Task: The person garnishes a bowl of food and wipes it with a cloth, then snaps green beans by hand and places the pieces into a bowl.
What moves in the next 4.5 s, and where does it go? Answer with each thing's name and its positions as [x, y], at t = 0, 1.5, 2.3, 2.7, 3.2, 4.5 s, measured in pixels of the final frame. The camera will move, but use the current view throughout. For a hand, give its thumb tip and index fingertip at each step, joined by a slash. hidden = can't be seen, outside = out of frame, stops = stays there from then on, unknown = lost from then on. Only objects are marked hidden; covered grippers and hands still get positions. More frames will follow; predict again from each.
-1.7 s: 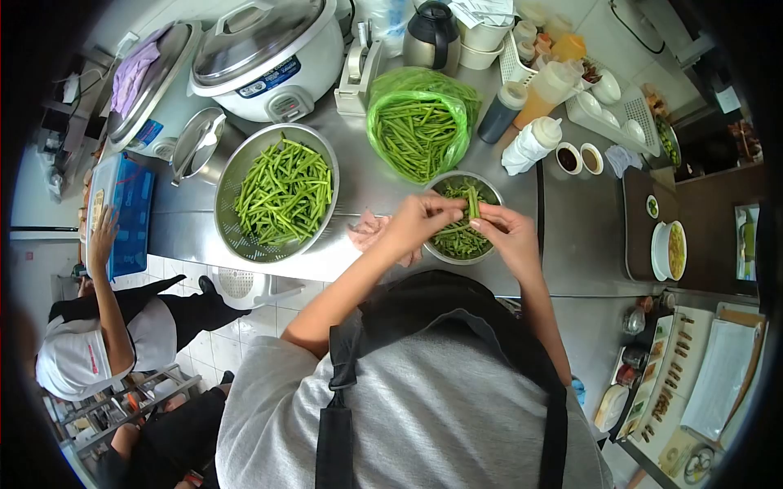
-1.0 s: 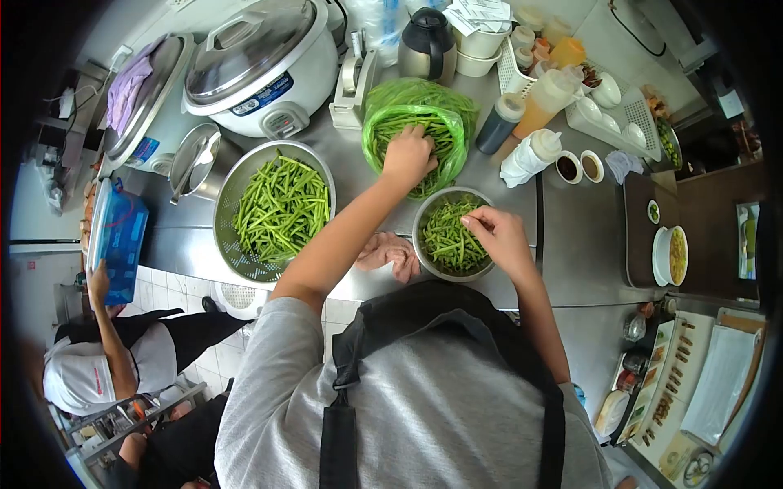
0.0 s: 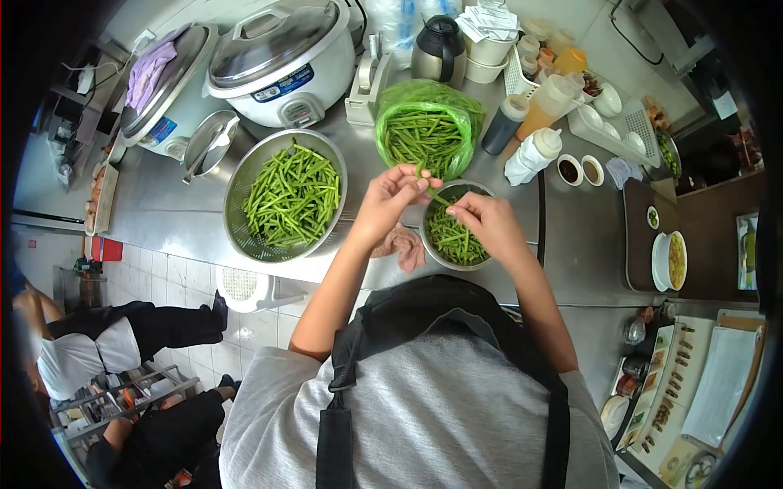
green bean: [429, 191] [453, 215] hidden hidden hidden hidden
green bean: hidden hidden [414, 156] [417, 177] [441, 203] hidden
left hand: [422, 182]/[427, 175] [440, 217]/[455, 216] [426, 158]/[416, 157] [437, 171]/[436, 174] [439, 210]/[445, 194] unknown
right hand: [452, 213]/[458, 209] [466, 214]/[461, 225] [472, 195]/[467, 188] [454, 188]/[443, 197] [465, 202]/[456, 217] [436, 158]/[445, 159]

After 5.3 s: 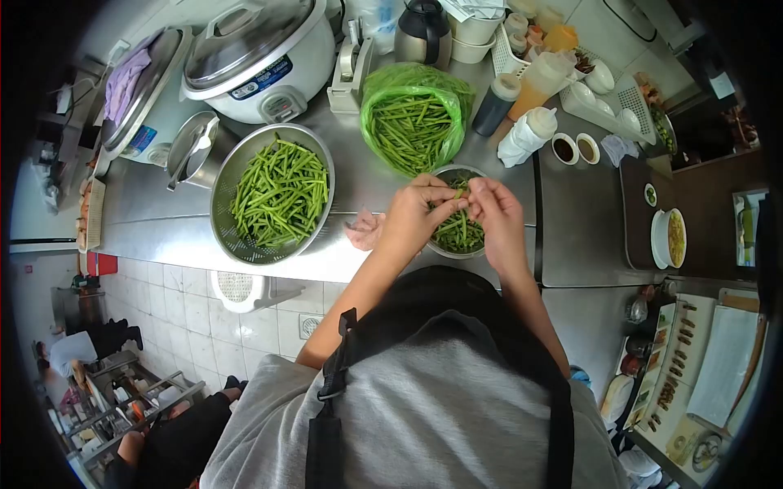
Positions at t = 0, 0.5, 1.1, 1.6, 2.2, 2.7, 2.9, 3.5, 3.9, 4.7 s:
green bean: [461, 192] [430, 191] hidden hidden hidden hidden hidden hidden hidden hidden
green bean: hidden hidden hidden [402, 148] [434, 185] [437, 199] [444, 201] [427, 188] hidden hidden
left hand: [456, 201]/[458, 191] [424, 161]/[429, 160] [414, 135]/[409, 127] [382, 153]/[384, 142] [428, 194]/[433, 176] [438, 206]/[444, 188] [438, 204]/[445, 189] [429, 181]/[426, 183] [336, 164]/[353, 177] [389, 152]/[392, 151]
right hand: [480, 184]/[468, 187] [442, 214]/[434, 231] [487, 186]/[473, 180] [460, 164]/[453, 170] [450, 188]/[445, 204] [464, 193]/[459, 208] [466, 200]/[461, 215] [448, 209]/[434, 218] [487, 205]/[480, 214] [462, 192]/[460, 186]

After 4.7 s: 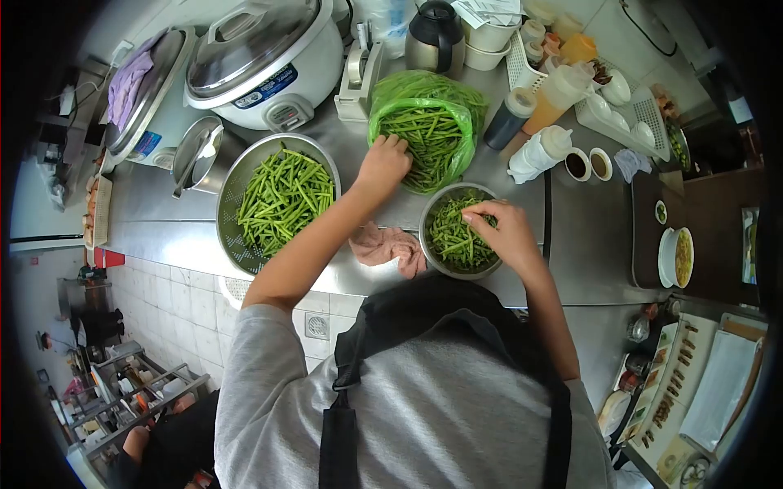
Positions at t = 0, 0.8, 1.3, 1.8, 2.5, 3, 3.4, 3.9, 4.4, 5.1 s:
green bean: hidden hidden hidden hidden hidden [428, 157] [423, 147] [451, 175] [447, 194] hidden
left hand: [397, 167]/[400, 166] [427, 213]/[434, 204] [442, 213]/[449, 204] [429, 225]/[421, 221] [440, 221]/[423, 221] [313, 176]/[308, 149] [414, 161]/[423, 145] [451, 176]/[445, 170] [440, 191]/[440, 190] [357, 165]/[356, 149]
right hand: [470, 217]/[468, 210] [453, 220]/[461, 217] [484, 218]/[469, 229] [458, 222]/[447, 235] [472, 200]/[461, 206] [428, 153]/[438, 153] [427, 148]/[437, 147] [470, 171]/[459, 167] [463, 201]/[451, 208] [449, 198]/[464, 198]

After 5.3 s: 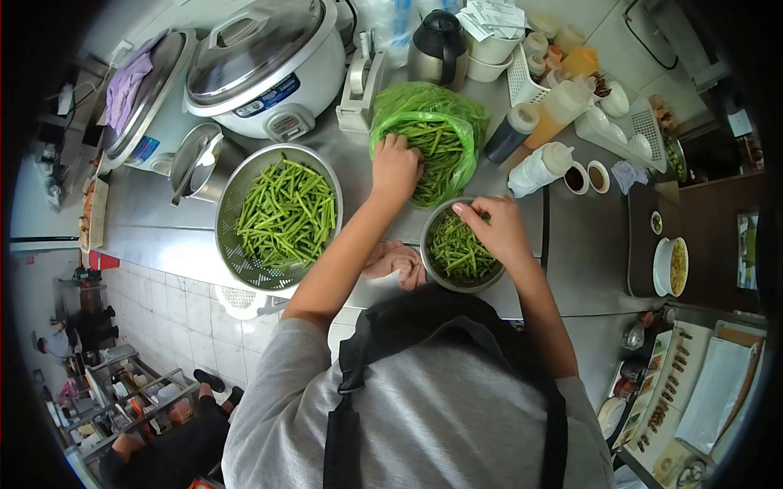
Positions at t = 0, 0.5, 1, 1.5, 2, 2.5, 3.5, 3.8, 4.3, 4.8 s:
green bean: hidden [402, 157] [448, 221] [470, 236] [481, 238] [457, 226] hidden hidden hidden hidden
green bean: hidden hidden hidden hidden hidden hidden hidden [431, 169] [440, 213] [435, 218]
left hand: [417, 164]/[419, 160] [411, 146]/[410, 147] [464, 199]/[467, 197] [460, 238]/[464, 230] [469, 227]/[471, 219] [453, 216]/[450, 207] [441, 147]/[433, 137] [438, 165]/[432, 159] [438, 215]/[440, 203] [440, 226]/[447, 217]
right hand: [460, 214]/[472, 212] [454, 194]/[448, 184] [479, 193]/[475, 180] [481, 241]/[483, 232] [491, 231]/[481, 228] [468, 238]/[459, 241] [467, 219]/[468, 226] [471, 180]/[451, 181] [446, 222]/[434, 217] [467, 226]/[452, 234]

